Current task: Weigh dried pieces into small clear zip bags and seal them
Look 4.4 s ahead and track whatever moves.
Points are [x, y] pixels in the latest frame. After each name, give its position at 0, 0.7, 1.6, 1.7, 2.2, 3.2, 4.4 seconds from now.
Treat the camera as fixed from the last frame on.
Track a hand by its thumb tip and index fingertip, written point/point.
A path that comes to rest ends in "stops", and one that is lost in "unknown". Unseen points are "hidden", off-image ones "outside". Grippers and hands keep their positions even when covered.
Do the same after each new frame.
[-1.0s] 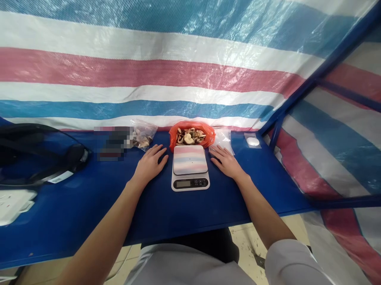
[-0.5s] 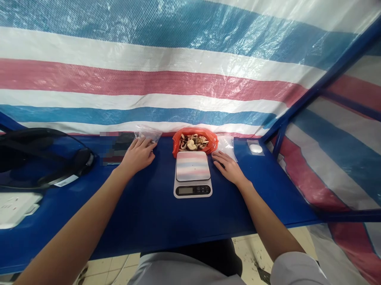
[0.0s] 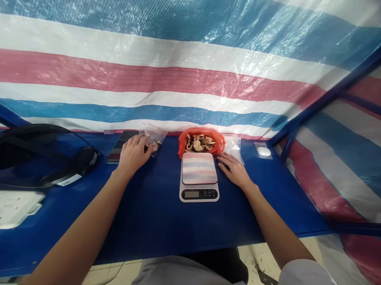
small clear zip bag of dried pieces: [154, 140] [154, 140] [154, 140] [154, 140] [155, 137] [192, 145] [184, 154]
left hand: [151, 145]/[150, 136] [157, 148]/[160, 140] [163, 156]/[170, 150] [158, 156]/[167, 148] [156, 150]/[164, 149] [179, 146]/[175, 140] [188, 144]/[187, 148]
right hand: [219, 164]/[215, 158] [220, 164]/[214, 160] [219, 166]/[212, 163] [219, 166]/[213, 162] [219, 166]/[212, 162] [208, 146]/[205, 137] [191, 145]/[190, 142]

